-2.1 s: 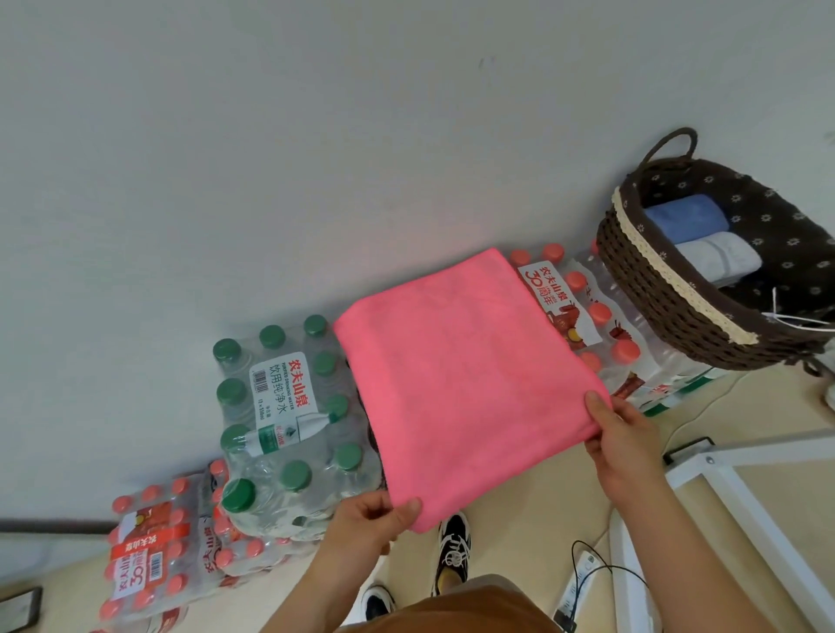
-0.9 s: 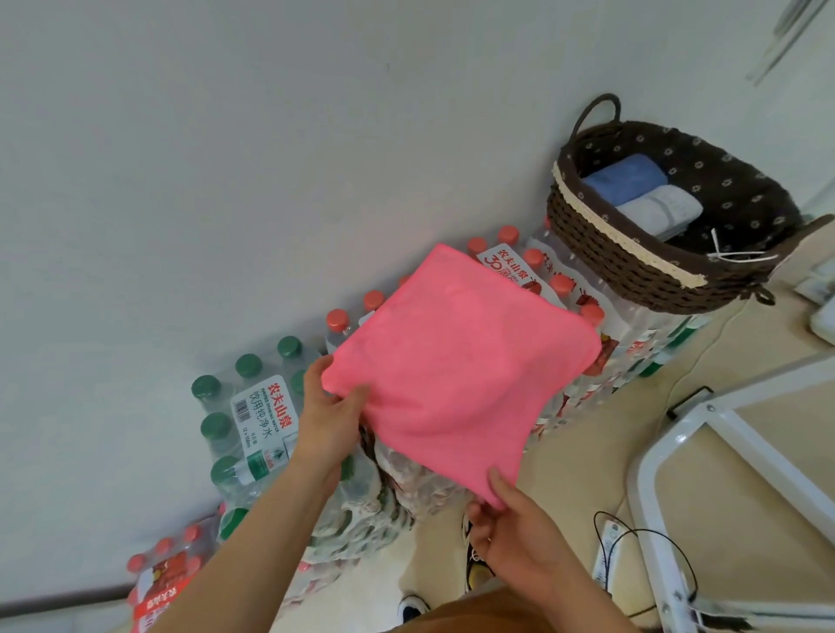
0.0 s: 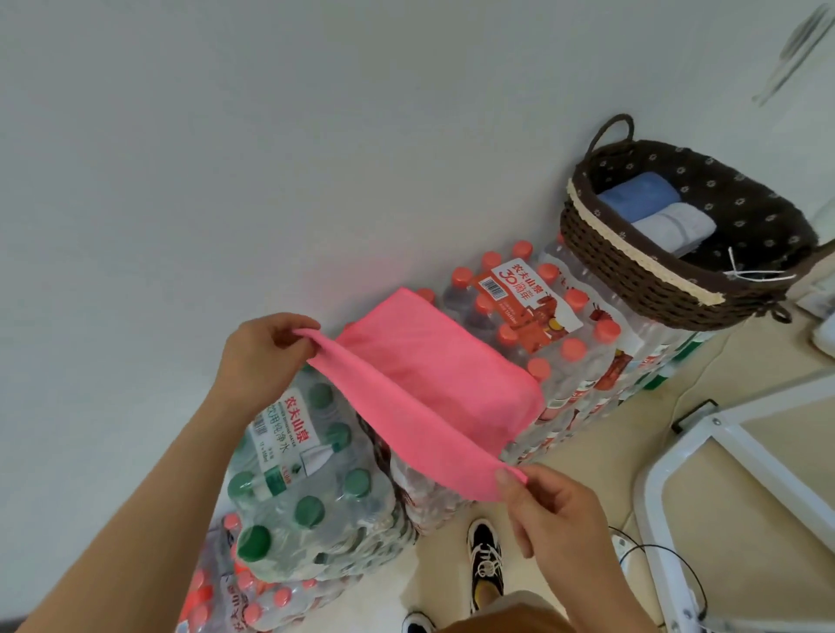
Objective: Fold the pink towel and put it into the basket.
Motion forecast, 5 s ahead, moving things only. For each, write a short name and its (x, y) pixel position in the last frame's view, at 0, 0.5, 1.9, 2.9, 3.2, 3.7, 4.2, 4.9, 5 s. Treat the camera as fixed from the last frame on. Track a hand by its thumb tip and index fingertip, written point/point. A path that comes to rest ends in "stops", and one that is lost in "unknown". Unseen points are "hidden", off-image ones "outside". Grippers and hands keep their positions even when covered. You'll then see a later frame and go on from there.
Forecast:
pink towel: (424, 392) (460, 382) (494, 365) (495, 355) (486, 355) (492, 357) (491, 359) (467, 334) (468, 338)
left hand: (309, 345)/(323, 327) (406, 287)/(392, 289) (429, 341)/(424, 333) (417, 350)/(407, 348) (394, 342)/(390, 342) (403, 347)/(391, 337) (402, 355)/(403, 344) (376, 420)/(401, 406) (383, 421)/(403, 411)
right hand: (494, 475)/(486, 489) (564, 394)/(553, 420) (574, 305)/(581, 299) (559, 280)/(559, 281) (550, 278)/(551, 276) (553, 286)/(522, 268) (551, 300)/(553, 293) (587, 337)/(572, 328) (590, 338)/(577, 332)

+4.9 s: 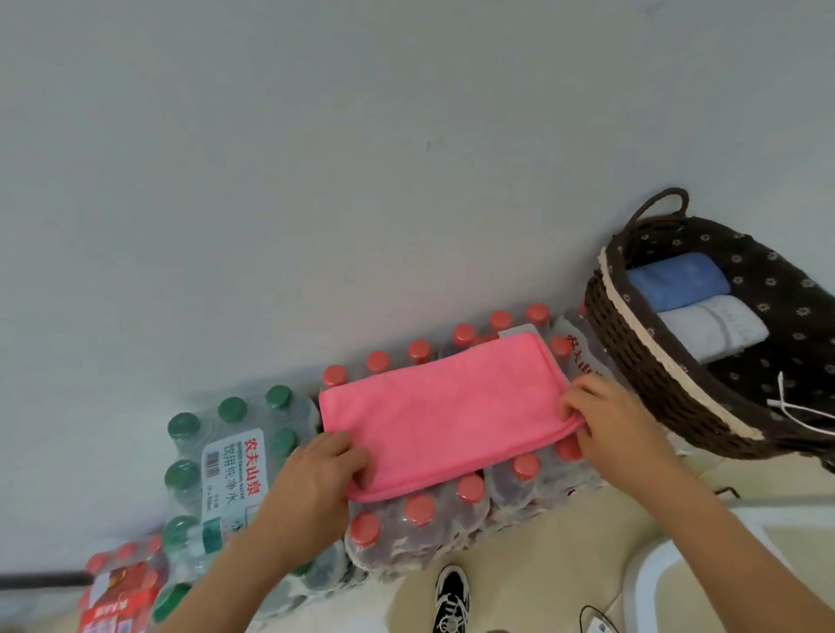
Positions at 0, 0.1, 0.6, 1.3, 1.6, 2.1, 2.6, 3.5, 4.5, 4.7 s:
pink towel: (446, 415) (446, 421) (449, 423) (352, 460) (322, 472) (358, 440) (378, 444) (404, 492) (411, 457) (396, 369)
left hand: (325, 502)/(355, 491) (332, 505)/(355, 499) (360, 408)/(346, 415) (241, 460)/(249, 432) (205, 485)/(204, 446) (375, 510)/(366, 425) (377, 533)/(386, 491) (374, 480)/(348, 452) (381, 425)/(385, 386) (356, 382)/(382, 338)
right hand: (584, 439)/(568, 427) (588, 441)/(573, 433) (436, 414)/(437, 370) (326, 469)/(336, 413) (289, 485)/(304, 420) (387, 420)/(372, 403) (422, 419)/(426, 413) (411, 426)/(420, 401) (436, 438)/(437, 420) (427, 375)/(421, 359)

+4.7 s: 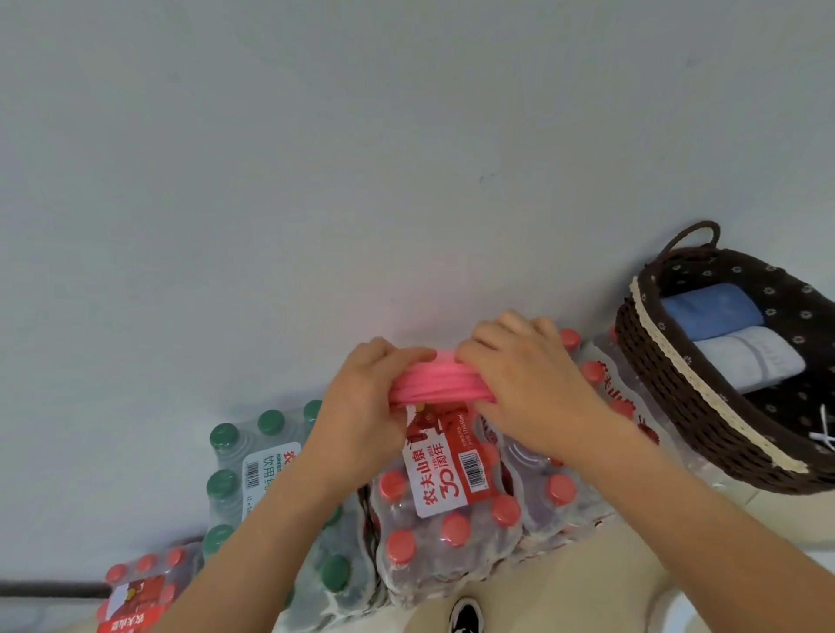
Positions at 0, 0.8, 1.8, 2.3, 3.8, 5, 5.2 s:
pink towel: (441, 381) (434, 472) (444, 467) (428, 449) (524, 444) (818, 408) (807, 416)
left hand: (403, 392)/(429, 351) (410, 496)/(417, 483) (413, 448)/(391, 441) (388, 484)/(398, 448) (480, 475)/(483, 437) (773, 406)/(754, 385) (769, 403)/(742, 403)
right hand: (471, 389)/(466, 373) (471, 499)/(458, 473) (462, 459)/(452, 424) (480, 466)/(463, 446) (572, 464)/(562, 426) (833, 365)/(827, 351) (826, 364)/(814, 347)

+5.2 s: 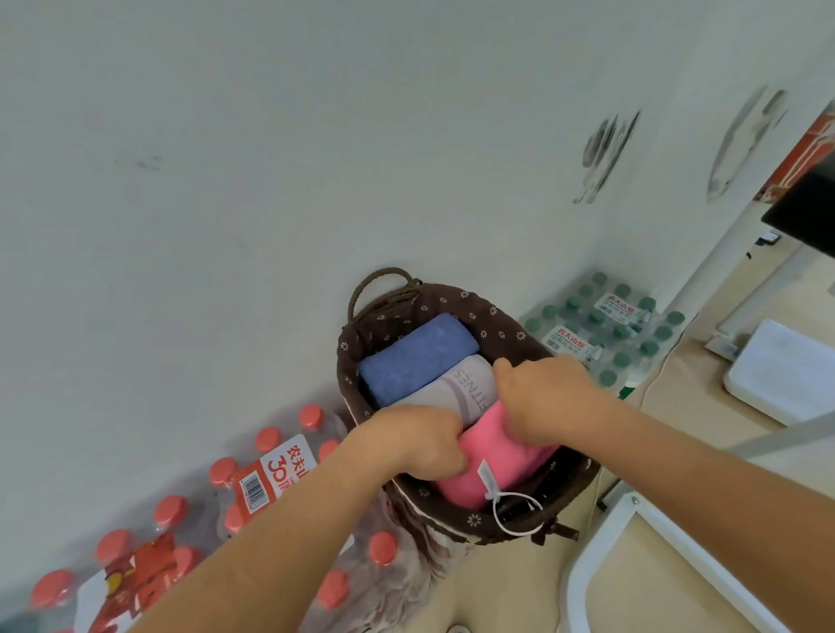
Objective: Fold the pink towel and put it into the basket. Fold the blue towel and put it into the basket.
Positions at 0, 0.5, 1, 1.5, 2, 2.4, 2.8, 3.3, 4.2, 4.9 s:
pink towel: (496, 457) (496, 450) (497, 450) (486, 446) (489, 438) stops
left hand: (461, 455)/(447, 456) (443, 430)/(448, 429) (451, 451)/(464, 398) (463, 432)/(443, 397) outside outside unknown
right hand: (511, 390)/(506, 370) (517, 386)/(505, 379) (499, 457)/(496, 425) (482, 438)/(511, 447) outside outside unknown

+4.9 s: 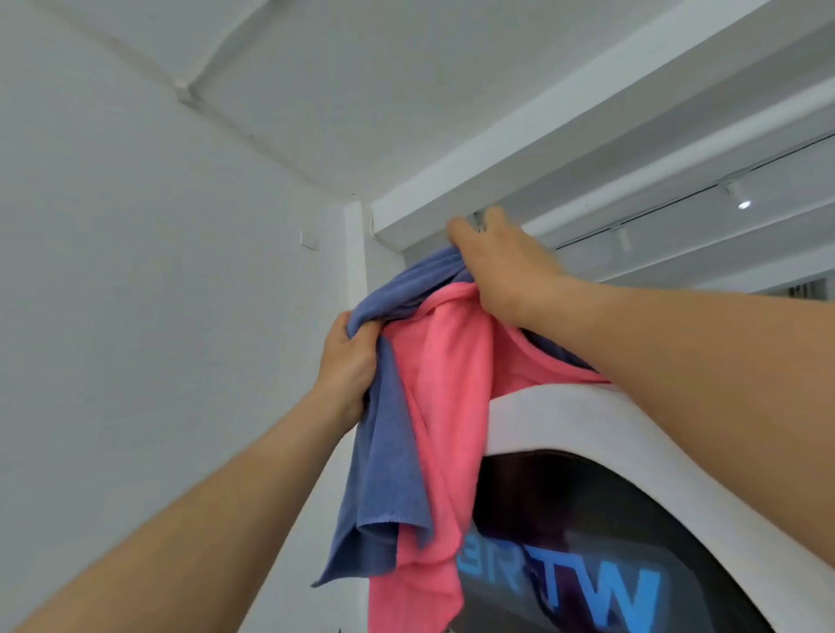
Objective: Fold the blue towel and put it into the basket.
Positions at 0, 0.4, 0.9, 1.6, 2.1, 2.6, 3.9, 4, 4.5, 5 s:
blue towel: (385, 378) (420, 421) (317, 459) outside outside outside outside outside outside outside
pink towel: (446, 405) (477, 438) (473, 475) (487, 500) (406, 541) hidden hidden hidden hidden hidden
left hand: (375, 315)/(384, 309) (411, 322)/(412, 345) (268, 427)/(282, 418) outside outside outside outside outside outside outside
right hand: (487, 262)/(456, 238) (492, 340)/(471, 319) (478, 330)/(473, 322) (453, 351)/(458, 335) outside outside outside outside outside outside

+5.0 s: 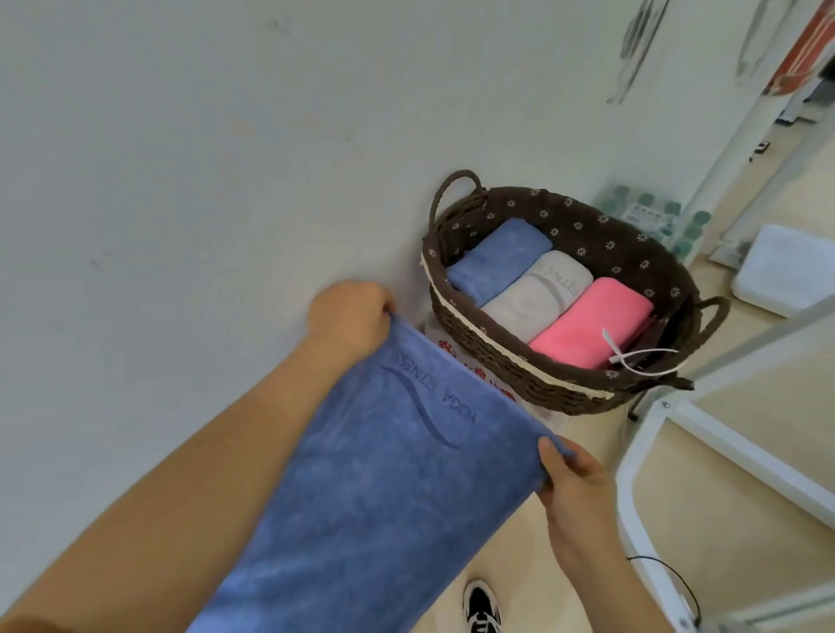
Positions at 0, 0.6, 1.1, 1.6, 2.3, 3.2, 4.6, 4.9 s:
blue towel: (365, 509) (345, 523) (328, 511) (328, 511) (333, 519) (291, 580) (356, 513) (378, 527)
left hand: (379, 310)/(393, 306) (401, 382)/(411, 338) outside/(272, 599) outside outside outside (350, 353)/(363, 342) (350, 374)/(362, 368)
right hand: (539, 440)/(531, 435) (557, 428)/(546, 440) (416, 521)/(402, 474) outside outside outside (491, 467)/(504, 477) (540, 494)/(550, 503)

